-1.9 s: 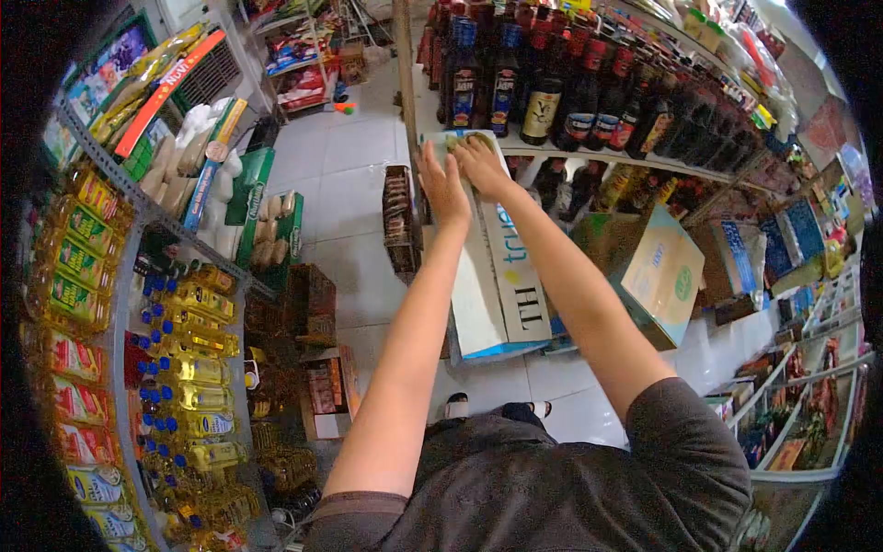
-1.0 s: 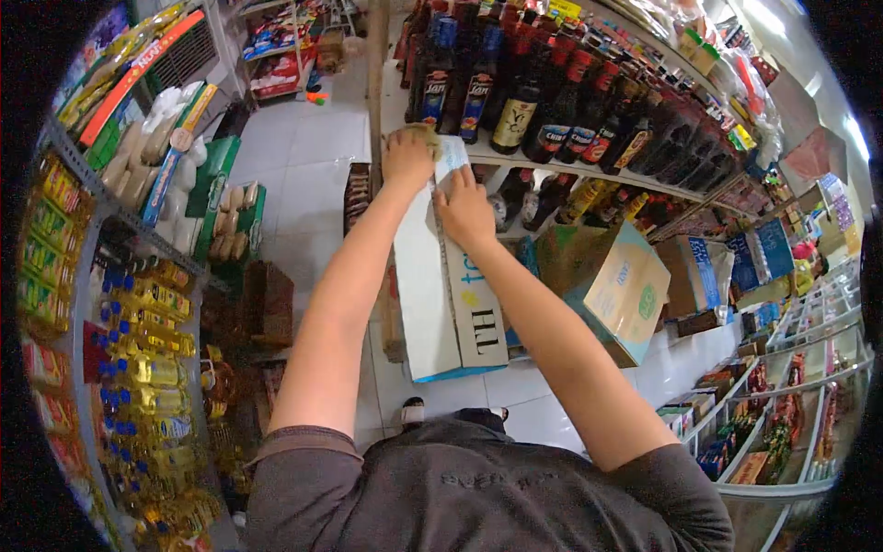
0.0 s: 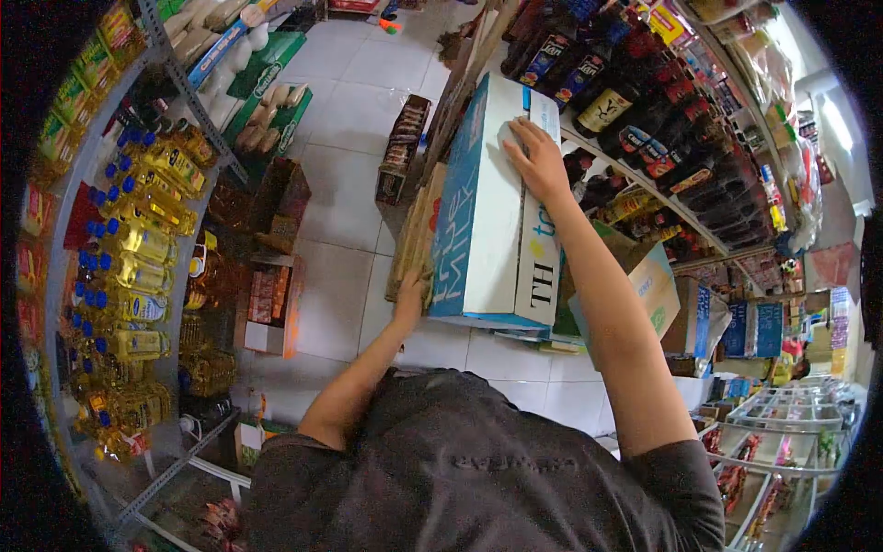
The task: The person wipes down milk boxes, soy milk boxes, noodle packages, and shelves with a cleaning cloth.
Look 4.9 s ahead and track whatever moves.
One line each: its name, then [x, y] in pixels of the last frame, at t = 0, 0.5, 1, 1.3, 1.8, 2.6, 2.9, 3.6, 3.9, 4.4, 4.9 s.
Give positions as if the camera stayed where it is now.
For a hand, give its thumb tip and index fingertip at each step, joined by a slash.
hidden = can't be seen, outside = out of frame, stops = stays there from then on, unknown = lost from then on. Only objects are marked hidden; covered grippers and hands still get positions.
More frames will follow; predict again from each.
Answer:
olive-green cleaning cloth: [419, 276] [435, 191] [473, 103] [450, 142] [433, 176] [421, 189] [399, 260] [509, 212] [621, 213] [508, 234] [512, 181]
left hand: [425, 281]/[425, 263] [452, 207]/[443, 188] [476, 110]/[482, 99] [456, 146]/[453, 136] [435, 204]/[438, 179] [429, 188]/[425, 182] [403, 263]/[403, 263] [514, 209]/[487, 174] [655, 197]/[637, 171] [542, 142]/[543, 113] [543, 140]/[544, 113]
right hand: [506, 145]/[515, 123] [504, 149]/[512, 125] [506, 148]/[514, 122] [506, 148]/[512, 122] [504, 146]/[509, 120] [504, 145]/[508, 119] [505, 146]/[511, 120] [579, 152]/[571, 127] [622, 210]/[637, 191] [509, 237]/[514, 215] [509, 190]/[509, 180]

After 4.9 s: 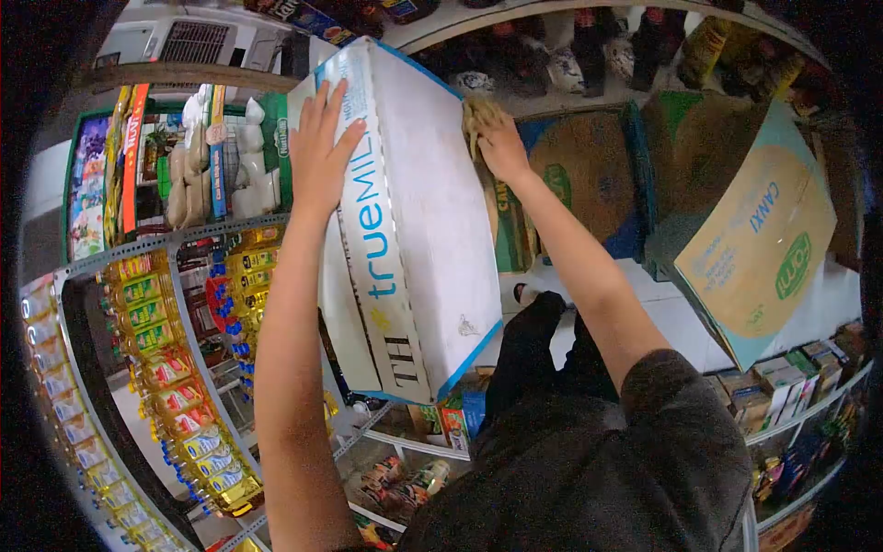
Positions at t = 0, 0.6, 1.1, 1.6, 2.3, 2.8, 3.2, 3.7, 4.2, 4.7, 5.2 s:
olive-green cleaning cloth: [477, 119] [499, 192] [500, 123] [527, 188] [513, 187] [537, 248] [480, 265] [362, 325] [336, 95] [380, 404] [690, 416]
right hand: [477, 135]/[474, 119] [501, 206]/[497, 184] [505, 118]/[507, 109] [527, 169]/[525, 162] [517, 164]/[520, 156] [535, 229]/[530, 233] [488, 255]/[487, 238] [380, 351]/[355, 330] [335, 121]/[333, 100] [367, 409]/[355, 398] [675, 424]/[690, 400]

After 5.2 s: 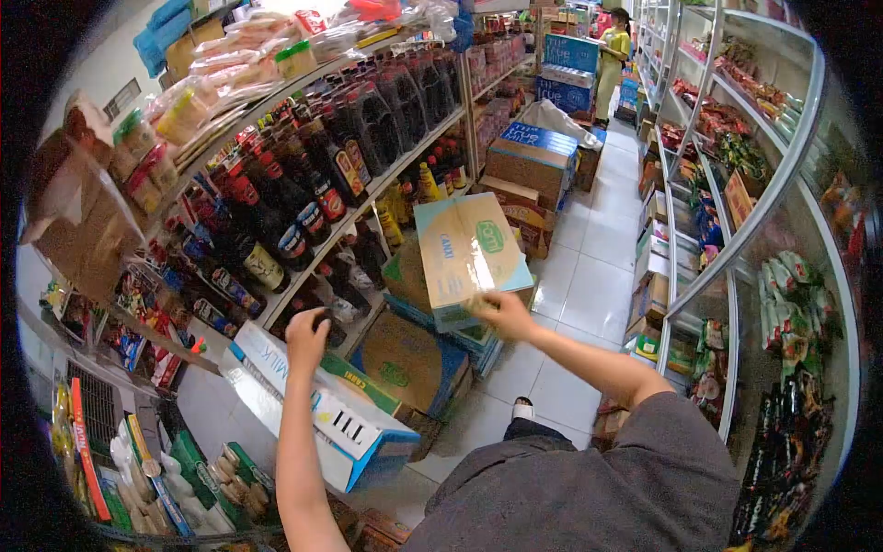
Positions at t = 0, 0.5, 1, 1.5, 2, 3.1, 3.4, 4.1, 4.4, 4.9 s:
olive-green cleaning cloth: [477, 304] [468, 269] [444, 244] [444, 208] [445, 218] [480, 199] [478, 206] [462, 283] [458, 262] [461, 201]
left hand: [325, 322]/[320, 311] [493, 273]/[482, 254] [455, 254]/[450, 238] [457, 213]/[453, 199] [461, 223]/[457, 208] [492, 208]/[494, 192] [491, 214]/[491, 200] [467, 287]/[467, 268] [457, 263]/[451, 246] [462, 201]/[464, 181]
right hand: [473, 311]/[472, 304] [491, 244]/[485, 245] [495, 261]/[499, 245] [494, 260]/[498, 245] [498, 260]/[498, 245] [499, 253]/[507, 238] stops

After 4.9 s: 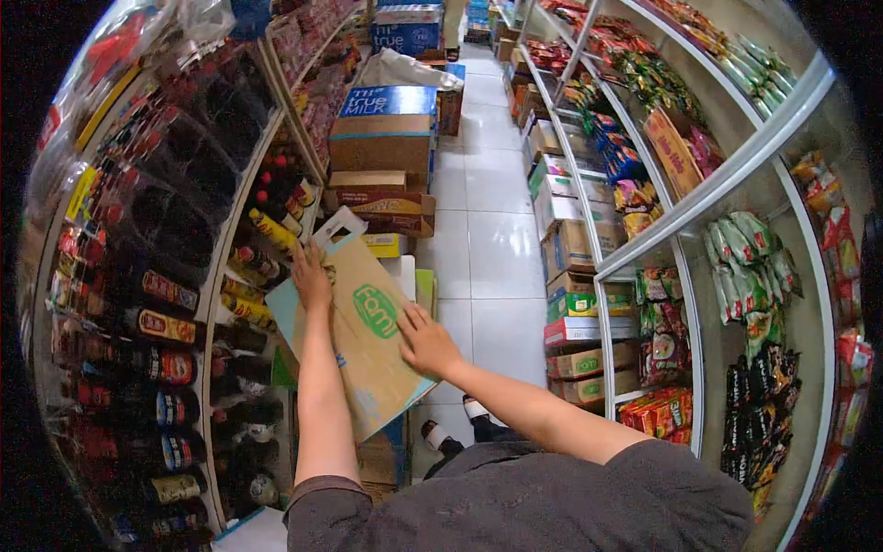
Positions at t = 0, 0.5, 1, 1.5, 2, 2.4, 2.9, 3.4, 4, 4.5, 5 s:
olive-green cleaning cloth: [317, 266] [381, 307] [371, 376] [294, 286] [345, 414] [280, 345] [296, 372] [283, 349] [298, 373] [374, 443] [442, 385]
left hand: [318, 264]/[310, 237] [386, 304]/[383, 290] [377, 376]/[372, 360] [307, 280]/[291, 267] [361, 407]/[332, 401] [275, 332]/[280, 330] [299, 358]/[306, 348] [284, 336]/[290, 329] [296, 373]/[296, 360] [351, 431]/[360, 418] [436, 372]/[447, 361]
right hand: [403, 346]/[402, 317] [415, 329]/[415, 306] [406, 333]/[409, 310] [405, 335]/[410, 307] [405, 336]/[409, 307] [399, 346]/[395, 321] stops

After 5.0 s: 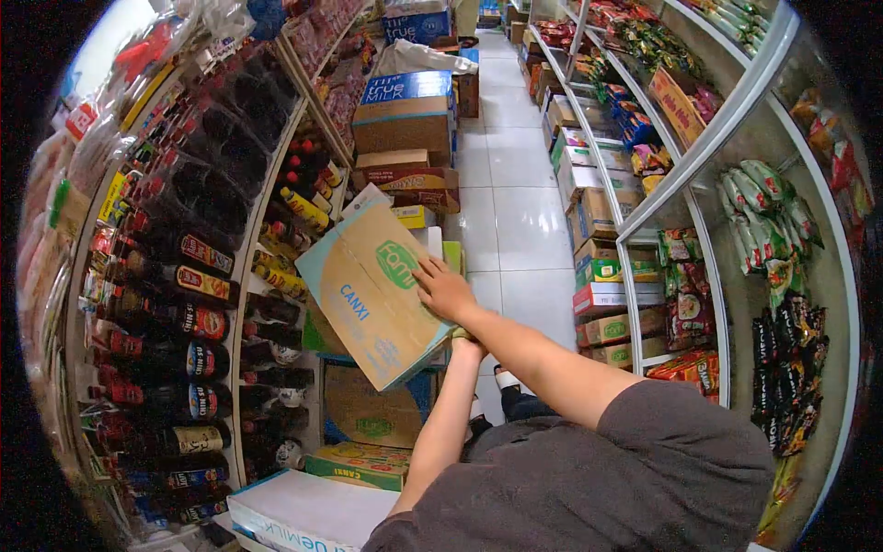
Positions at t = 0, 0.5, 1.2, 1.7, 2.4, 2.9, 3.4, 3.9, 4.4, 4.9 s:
olive-green cleaning cloth: [462, 335] [471, 333] [471, 302] [446, 280] [417, 242] [312, 246] [334, 228] [371, 205] [311, 251] [405, 303]
left hand: [456, 322]/[466, 312] [454, 321]/[462, 313] [350, 295]/[326, 290] [343, 295]/[315, 298] stops
right hand: [418, 290]/[415, 270] [464, 349]/[466, 321] [471, 285]/[460, 282] [445, 277]/[439, 274] [414, 242]/[412, 238] [311, 247]/[307, 241] [329, 240]/[339, 235] [366, 224]/[375, 217] [307, 252]/[308, 251] [433, 318]/[408, 325]

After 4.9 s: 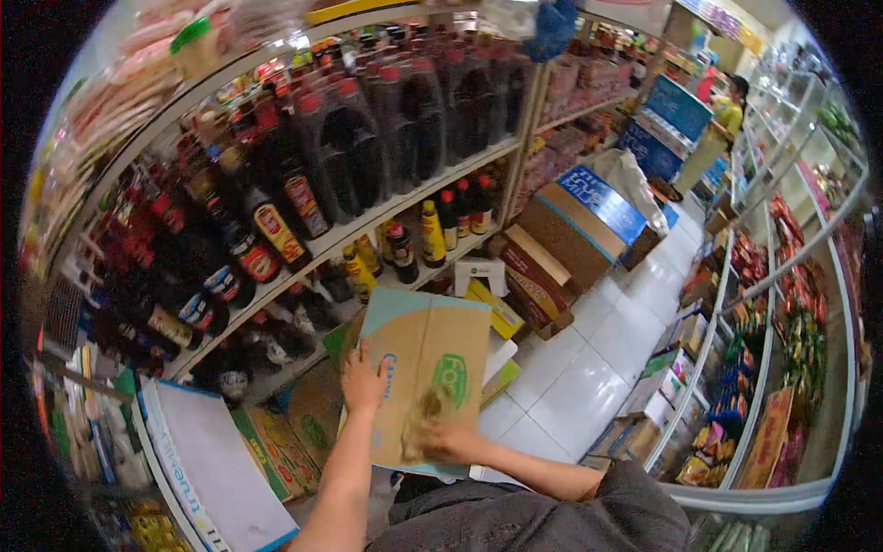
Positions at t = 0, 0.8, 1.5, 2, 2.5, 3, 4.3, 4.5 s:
olive-green cleaning cloth: [426, 421] [432, 442] [420, 418] [401, 370] [403, 348] [374, 288] [350, 447] [356, 466]
left hand: [386, 360]/[361, 337] [387, 362]/[363, 337] [386, 360]/[359, 337] [383, 362]/[359, 338] [420, 358]/[399, 330] [374, 283]/[378, 282] [345, 433]/[351, 427] [341, 443]/[352, 442]
right hand: [434, 451]/[410, 441] [442, 455]/[424, 440] [434, 430]/[410, 415] [414, 358]/[413, 342] [426, 392]/[433, 364] [427, 390]/[437, 361] [425, 393]/[432, 366] [425, 395]/[432, 368]

